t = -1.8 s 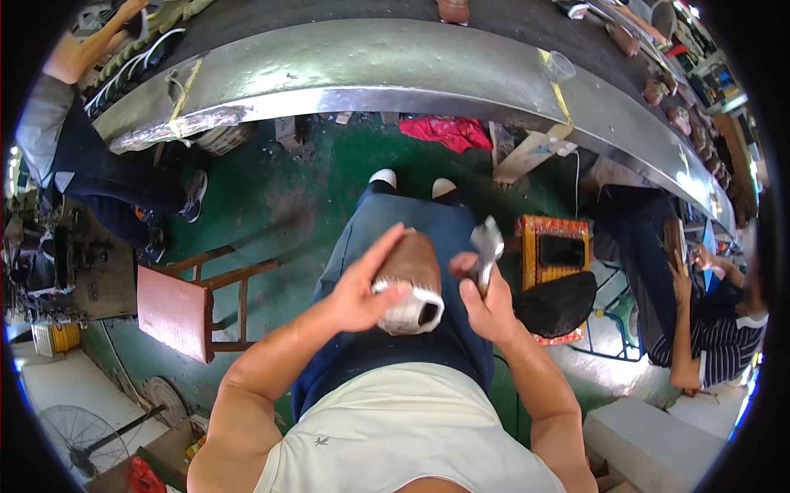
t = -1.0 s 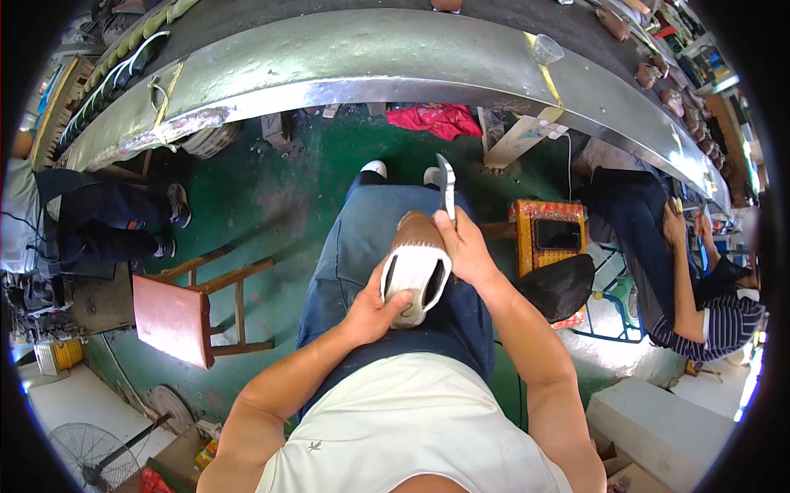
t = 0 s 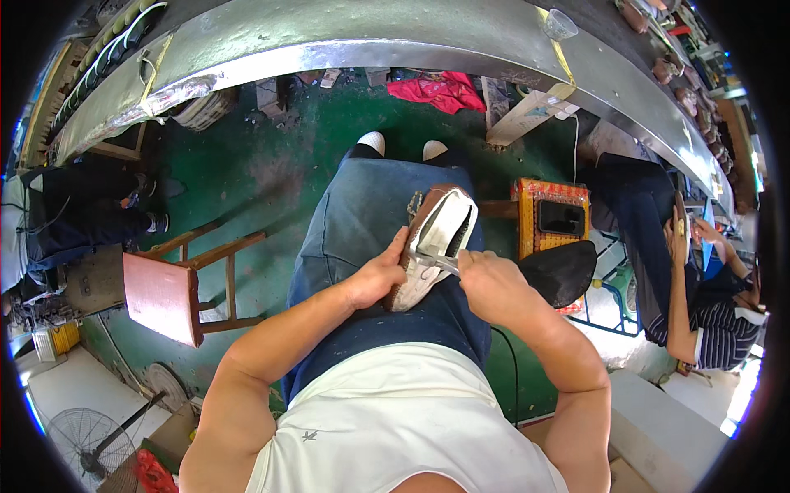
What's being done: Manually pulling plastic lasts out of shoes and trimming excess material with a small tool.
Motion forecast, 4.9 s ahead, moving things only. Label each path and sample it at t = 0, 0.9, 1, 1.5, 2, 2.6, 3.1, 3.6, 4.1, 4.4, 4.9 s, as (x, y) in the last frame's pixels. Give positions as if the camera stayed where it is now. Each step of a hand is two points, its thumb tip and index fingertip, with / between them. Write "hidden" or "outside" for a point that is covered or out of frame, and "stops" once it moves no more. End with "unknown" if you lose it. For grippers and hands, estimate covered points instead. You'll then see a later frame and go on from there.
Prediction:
brown leather shoe on a last: (431, 246) (430, 240) (431, 240) (429, 244) (429, 222) (421, 250) (422, 251) (426, 248) stops
metal lasting pliers: (442, 263) (461, 241) (468, 234) (446, 243) (496, 254) (459, 270) (449, 258) (460, 259) (453, 261) (467, 242) (454, 244)
left hand: (409, 270)/(410, 231) (419, 249)/(426, 218) (421, 250)/(428, 217) (407, 261)/(395, 234) (399, 259)/(390, 191) (399, 230)/(407, 226) (410, 251)/(406, 224) (429, 266)/(417, 214) (425, 254)/(432, 214) (429, 253)/(441, 220) (424, 258)/(439, 230)
right hand: (461, 286)/(465, 265) (467, 268)/(476, 267) (468, 259)/(478, 257) (445, 264)/(454, 259) (493, 271)/(482, 277) (469, 298)/(468, 281) (470, 277)/(476, 267) (476, 273)/(477, 255) (444, 272)/(443, 284) (471, 257)/(467, 271) (465, 253)/(466, 258)

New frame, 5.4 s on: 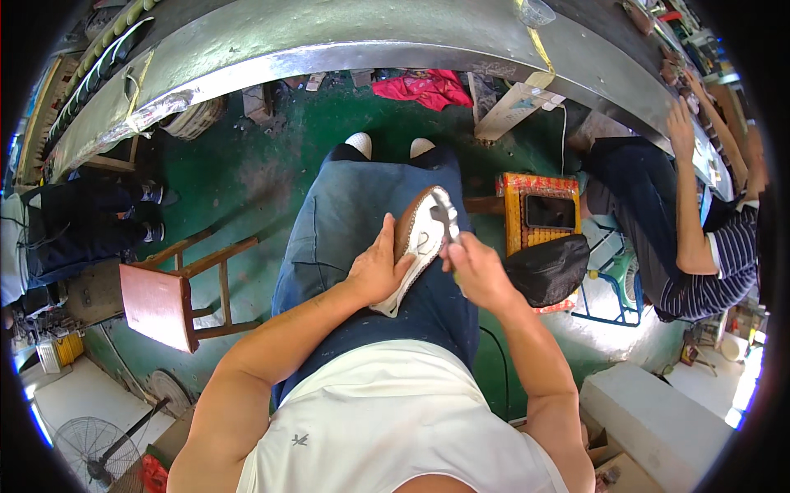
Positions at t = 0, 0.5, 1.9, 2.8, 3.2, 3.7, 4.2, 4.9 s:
brown leather shoe on a last: (413, 250) (410, 250) outside outside stops
metal lasting pliers: (451, 226) (424, 256) (589, 55) (588, 50) (589, 55) (580, 51) (578, 44) (580, 65)
black leather shoe on a last: hidden hidden outside outside outside outside outside (289, 26)
black leather shoe on a last: hidden hidden outside outside outside outside outside (235, 31)
left hand: (408, 257)/(392, 216) (398, 283)/(388, 229) outside outside outside outside outside (321, 4)/outside
right hand: (449, 251)/(451, 257) (434, 272)/(439, 273) (589, 63)/(600, 65) (591, 60)/(599, 59) (591, 63)/(598, 61) (587, 61)/(594, 57) (582, 55)/(591, 54) (576, 77)/(600, 84)

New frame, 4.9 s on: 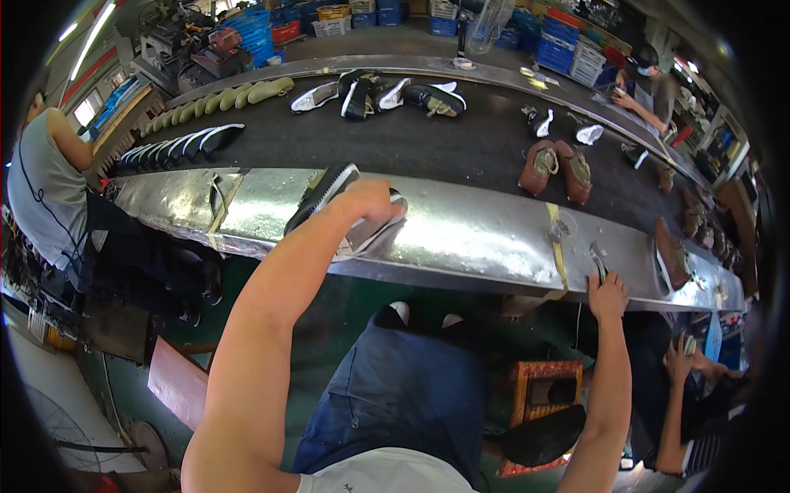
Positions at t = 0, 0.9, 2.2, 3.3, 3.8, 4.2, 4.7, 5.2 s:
metal lasting pliers: (599, 263) (448, 429) (456, 423) (440, 455) (429, 445) (418, 443) (443, 423) (464, 417)
black leather shoe on a last: (374, 226) (409, 427) (414, 425) (427, 425) (424, 428) (421, 411) (425, 416) (425, 416)
left hand: (402, 210)/(385, 190) (414, 410)/(419, 377) (421, 399)/(428, 379) (400, 454)/(407, 412) (398, 420)/(413, 414) (396, 401)/(405, 400) (411, 413)/(409, 396) (417, 422)/(411, 397)
right hand: (593, 276)/(613, 275) (440, 452)/(443, 443) (447, 444)/(450, 448) (453, 468)/(456, 448) (446, 464)/(454, 458) (420, 463)/(430, 461) (454, 440)/(459, 424) (478, 433)/(479, 419)

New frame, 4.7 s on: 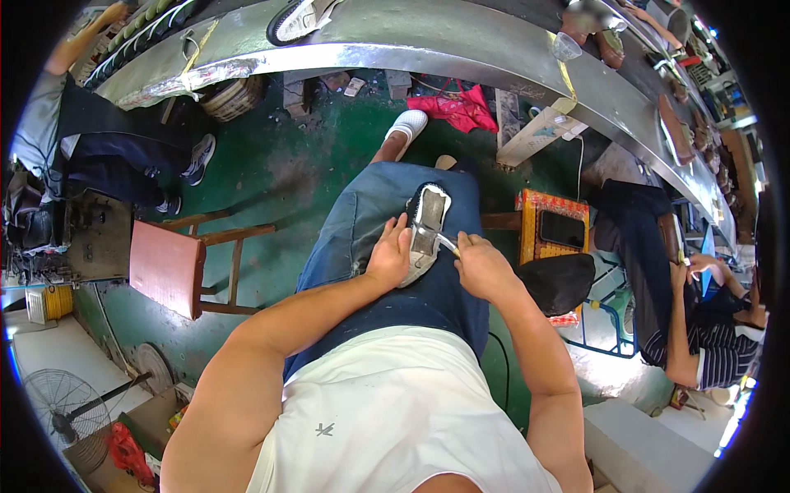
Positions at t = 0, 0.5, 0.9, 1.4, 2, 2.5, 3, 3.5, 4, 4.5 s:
metal lasting pliers: (444, 242) (468, 236) (455, 242) (449, 216) (437, 251) (487, 259) (455, 273) (461, 253) (439, 253) (458, 250)
black leather shoe on a last: (423, 234) (424, 233) (424, 230) (423, 233) (425, 236) (418, 198) (426, 252) (424, 245) (432, 244) (439, 246)
left hand: (406, 232)/(403, 216) (414, 243)/(405, 215) (415, 248)/(416, 218) (417, 253)/(429, 233) (414, 268)/(404, 218) (415, 216)/(424, 137) (404, 236)/(412, 231) (406, 251)/(402, 236) (407, 250)/(408, 249) (417, 242)/(416, 230)
right hand: (459, 264)/(463, 243) (485, 256)/(485, 239) (475, 253)/(477, 247) (454, 232)/(463, 244) (446, 268)/(451, 282) (487, 272)/(475, 280) (467, 297)/(466, 274) (467, 282)/(475, 283) (452, 285)/(454, 275) (475, 278)/(485, 274)

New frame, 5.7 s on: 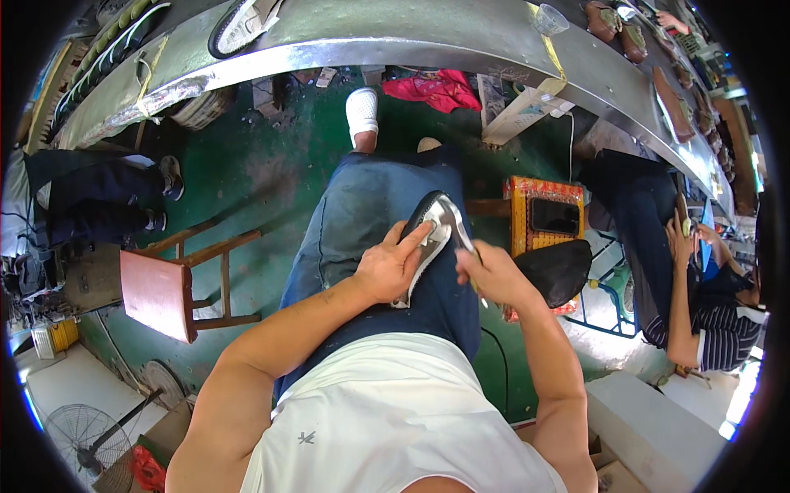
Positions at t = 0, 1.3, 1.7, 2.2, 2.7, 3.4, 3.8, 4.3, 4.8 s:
metal lasting pliers: (462, 237) (463, 257) (463, 232) (477, 209) (460, 230) (425, 264) (419, 253) (421, 231) (414, 231)
black leather shoe on a last: (421, 246) (397, 232) outside outside outside stops
black leather shoe on a last: (246, 23) (246, 23) (246, 23) (246, 23) (250, 40) (387, 248) stops
left hand: (416, 253)/(426, 223) (406, 199)/(411, 205) outside outside outside (370, 242)/(389, 186) (395, 239)/(399, 190) (386, 209)/(390, 181) (382, 212)/(388, 183)
right hand: (458, 255)/(458, 267) (462, 270)/(450, 280) (469, 242)/(454, 257) (482, 216)/(465, 233) (469, 237)/(451, 255) (426, 298)/(429, 286) (418, 282)/(410, 276) (417, 258)/(420, 257) (417, 256)/(424, 246)

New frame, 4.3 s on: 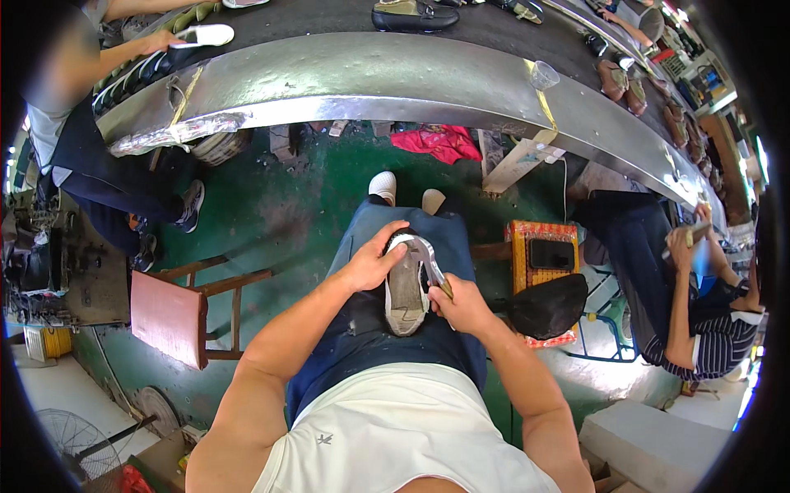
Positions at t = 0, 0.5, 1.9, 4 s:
metal lasting pliers: (433, 269) (427, 269) (439, 281) (474, 239)
left hand: (403, 248)/(406, 224) (400, 250)/(404, 225) (413, 255)/(419, 230) (402, 298)/(390, 257)
right hand: (430, 292)/(432, 292) (430, 291)/(435, 282) (443, 306)/(439, 305) (453, 274)/(458, 263)

